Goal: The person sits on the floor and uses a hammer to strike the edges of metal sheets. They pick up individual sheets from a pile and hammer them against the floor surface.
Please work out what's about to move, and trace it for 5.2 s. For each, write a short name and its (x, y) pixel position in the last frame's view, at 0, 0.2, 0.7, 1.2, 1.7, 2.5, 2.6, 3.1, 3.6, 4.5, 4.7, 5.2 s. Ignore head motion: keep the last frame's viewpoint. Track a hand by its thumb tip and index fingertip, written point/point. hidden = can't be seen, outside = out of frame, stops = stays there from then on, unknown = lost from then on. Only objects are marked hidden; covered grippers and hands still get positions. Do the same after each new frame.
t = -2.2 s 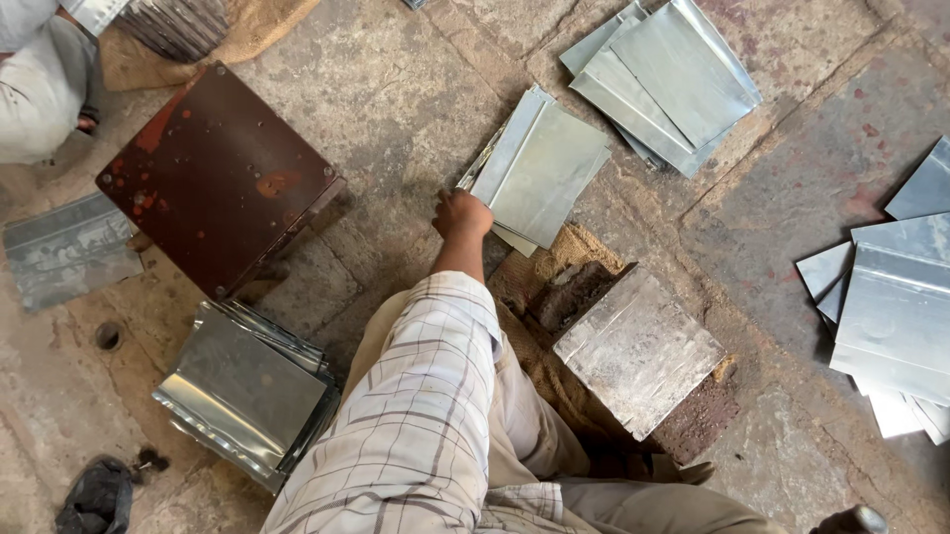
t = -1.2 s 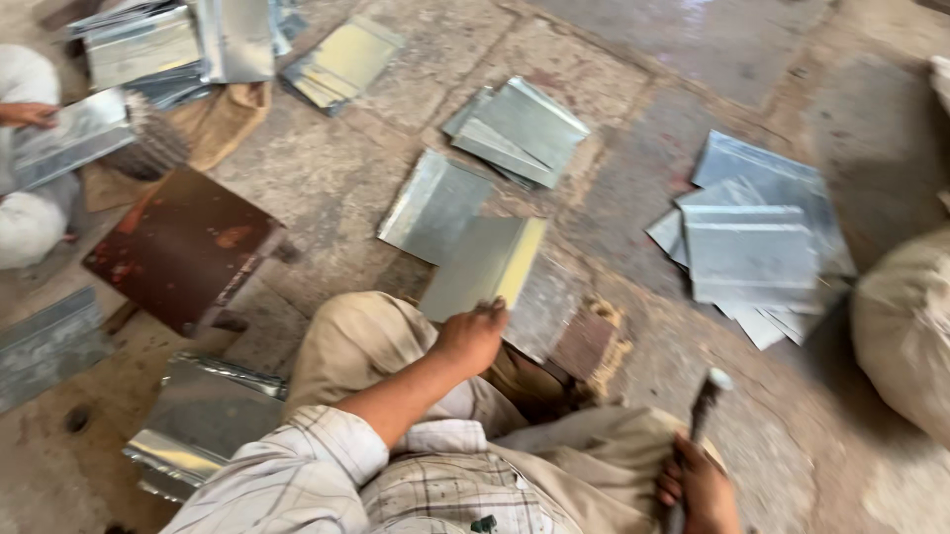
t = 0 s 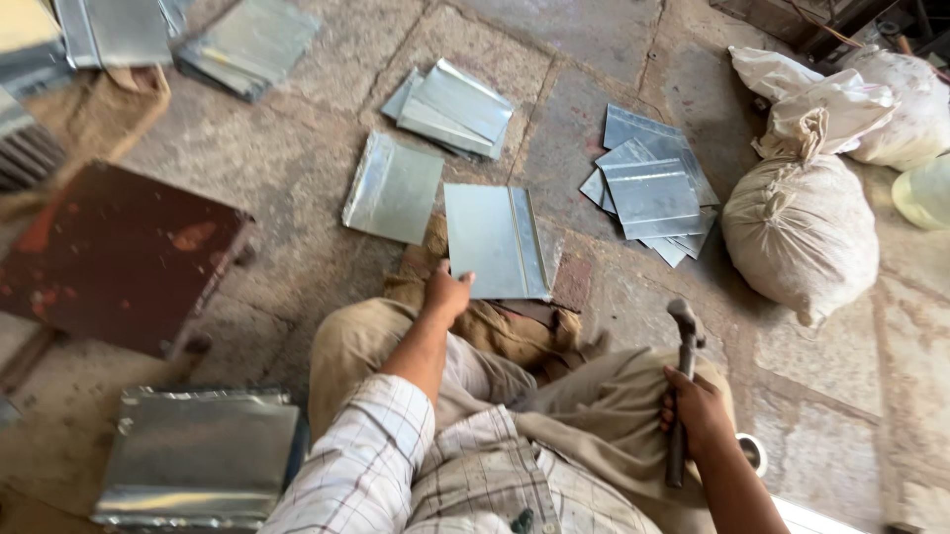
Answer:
ridged galvanized metal sheet: (494, 242) (489, 241) (472, 233) (466, 231) (464, 234) (471, 235) (472, 233) (483, 240) (488, 252) stops
claw hammer: (683, 386) (678, 379) (699, 290) (566, 292) (836, 325) (841, 342) (567, 299) (896, 257) (691, 224) (794, 245) (842, 338) (815, 225)
left hand: (473, 273)/(456, 266) (471, 275)/(459, 269) (458, 252)/(444, 256) (454, 254)/(425, 246) (452, 252)/(426, 247) (457, 256)/(430, 248) (458, 257)/(431, 249) (465, 255)/(440, 244) (466, 261)/(443, 249) (468, 267)/(444, 250) stops
right hand: (670, 366)/(672, 382) (664, 363)/(665, 377) (680, 317)/(690, 304) (574, 305)/(580, 302) (687, 262)/(698, 253) (627, 284)/(640, 274) (576, 323)/(584, 313) (737, 256)/(738, 259) (661, 262)/(665, 265) (777, 242)/(766, 239) (694, 268)/(703, 256) (730, 253)/(733, 253)

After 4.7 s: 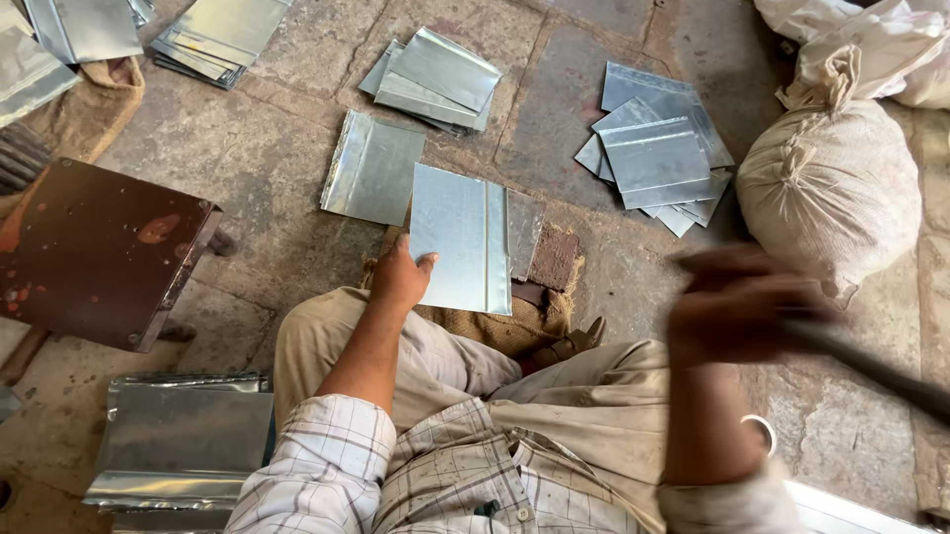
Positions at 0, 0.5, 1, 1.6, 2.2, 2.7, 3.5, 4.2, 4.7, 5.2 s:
ridged galvanized metal sheet: (460, 240) (463, 245) (460, 252) (461, 257) (455, 260) (455, 262) (458, 263) (461, 265) (461, 271) (475, 221)
claw hammer: (831, 344) (803, 213) (548, 271) (592, 272) (848, 271) (665, 185) (700, 164) (672, 167) (554, 253) (560, 298)
left hand: (434, 256)/(410, 238) (435, 261)/(407, 236) (442, 256)/(407, 241) (441, 259)/(407, 243) (436, 263)/(403, 246) (435, 269)/(404, 253) (439, 270)/(407, 257) (441, 273)/(404, 257) (438, 274)/(410, 261) (443, 227)/(439, 233)
right hand: (669, 260)/(681, 247) (705, 244)/(709, 245) (560, 298)/(566, 295) (588, 278)/(592, 275) (660, 235)/(667, 232) (632, 243)/(633, 244) (640, 218)/(641, 232) (640, 221)/(636, 229) (551, 283)/(554, 282) (550, 312)/(549, 314)

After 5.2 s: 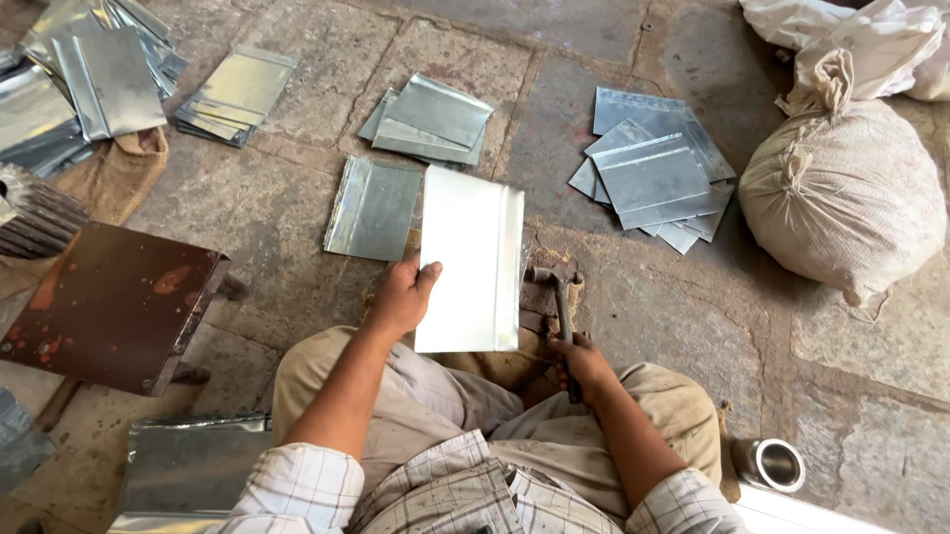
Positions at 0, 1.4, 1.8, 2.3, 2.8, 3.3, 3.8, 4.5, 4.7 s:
ridged galvanized metal sheet: (469, 261) (428, 247) (432, 244) (435, 244) (435, 242) (428, 242) (442, 245) stops
claw hammer: (566, 329) (700, 237) (577, 297) (677, 231) (639, 183) (560, 288) (573, 301) (530, 314) (563, 269)
left hand: (439, 268)/(437, 274) (428, 271)/(393, 273) (429, 269)/(391, 272) (433, 269)/(402, 273) stops
right hand: (556, 344)/(556, 346) (718, 270)/(692, 251) (553, 327)/(555, 313) (602, 275)/(609, 254) (609, 234)/(621, 243) (566, 321)/(574, 298) (562, 322)/(564, 317) (554, 324)/(552, 321) (572, 305)/(579, 315)

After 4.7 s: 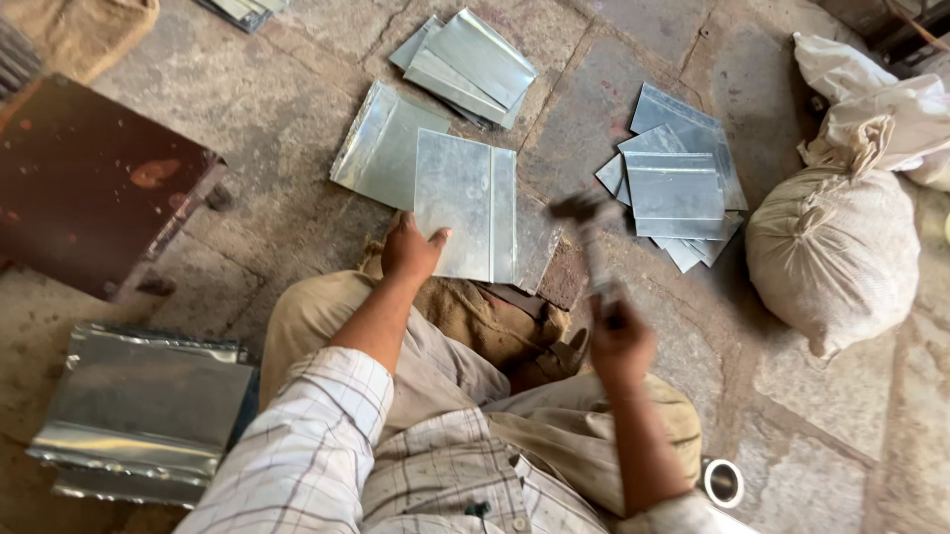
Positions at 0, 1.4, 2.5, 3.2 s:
ridged galvanized metal sheet: (465, 208) (473, 221) (474, 220) (477, 227)
claw hammer: (597, 267) (623, 254) (685, 309) (671, 317)
right hand: (597, 307)/(600, 318) (614, 295)/(631, 282) (639, 322)/(632, 323) (618, 317)/(613, 307)

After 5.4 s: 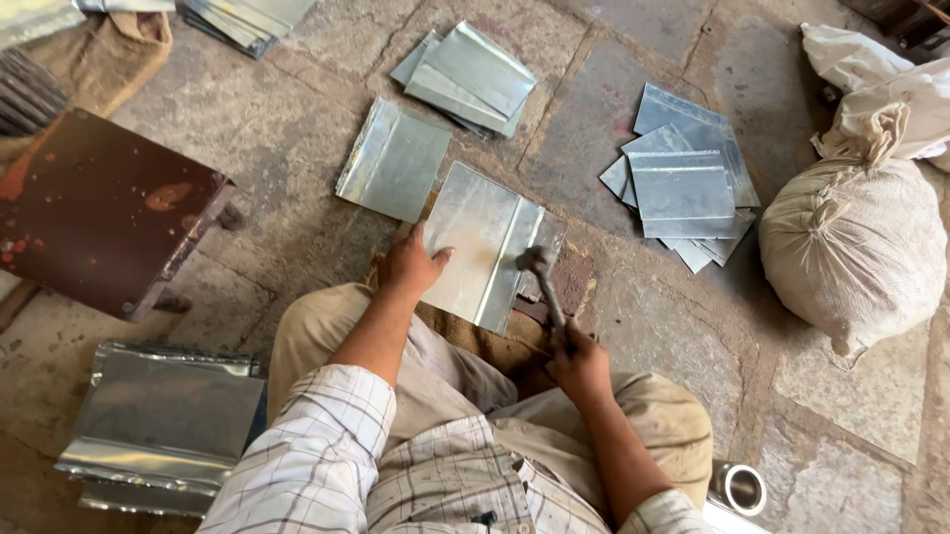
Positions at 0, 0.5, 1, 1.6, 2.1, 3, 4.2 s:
ridged galvanized metal sheet: (478, 248) (481, 246) (478, 244) (480, 249) (478, 251) (475, 255) (474, 268)
claw hammer: (552, 304) (837, 336) (762, 203) (630, 233) (556, 285) (659, 221) (567, 287)
right hand: (568, 333)/(571, 323) (742, 318)/(787, 303) (732, 272)/(759, 254) (626, 283)/(639, 275) (580, 318)/(583, 307) (640, 268)/(650, 288) (583, 305)/(584, 302)

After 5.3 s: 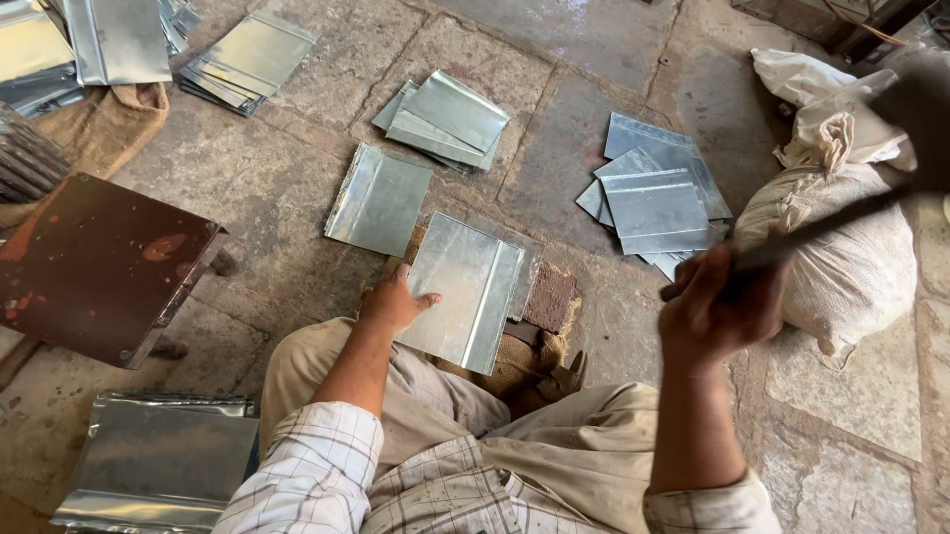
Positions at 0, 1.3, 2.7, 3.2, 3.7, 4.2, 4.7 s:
ridged galvanized metal sheet: (460, 292) (463, 297) (476, 303) stops
claw hammer: (816, 230) (604, 237) (560, 264) (607, 263) (760, 169) (599, 222) (540, 287)
left hand: (440, 298)/(404, 262) (442, 301)/(406, 265) (455, 297)/(421, 262) stops
right hand: (716, 260)/(729, 252) (587, 281)/(602, 262) (563, 292)/(567, 292) (589, 287)/(598, 268) (685, 225)/(689, 218) (598, 259)/(605, 249) (552, 311)/(553, 306)

